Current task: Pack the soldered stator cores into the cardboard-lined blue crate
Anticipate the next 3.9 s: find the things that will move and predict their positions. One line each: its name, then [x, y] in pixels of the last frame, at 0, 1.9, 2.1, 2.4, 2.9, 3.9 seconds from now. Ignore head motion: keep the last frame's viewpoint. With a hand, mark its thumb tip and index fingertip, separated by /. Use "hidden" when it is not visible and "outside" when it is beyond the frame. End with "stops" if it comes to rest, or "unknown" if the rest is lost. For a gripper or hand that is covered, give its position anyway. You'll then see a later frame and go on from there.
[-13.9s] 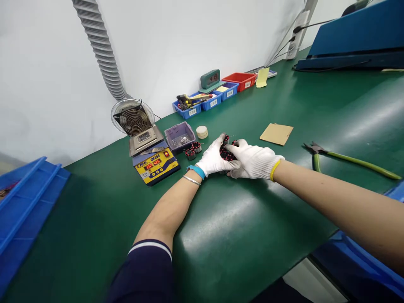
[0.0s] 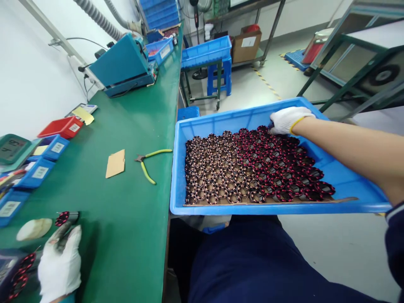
black stator core with red windings: [66, 219] [66, 219] [66, 219] [66, 219] [108, 218] [281, 124]
left hand: [81, 224]/[75, 224] [73, 231]/[66, 228] [58, 241]/[28, 247] [67, 233]/[39, 232] [66, 228]/[42, 223] [152, 204]/[140, 195]

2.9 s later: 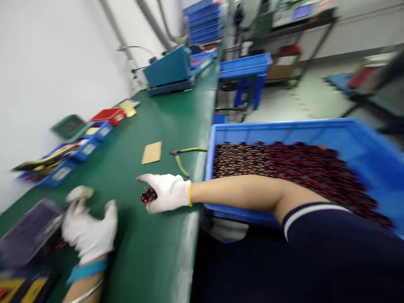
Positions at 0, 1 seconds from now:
black stator core with red windings: [149, 196] [332, 145]
left hand: [117, 195]/[100, 186] [191, 194]/[176, 183]
right hand: [149, 207]/[140, 178] [330, 145]/[330, 142]

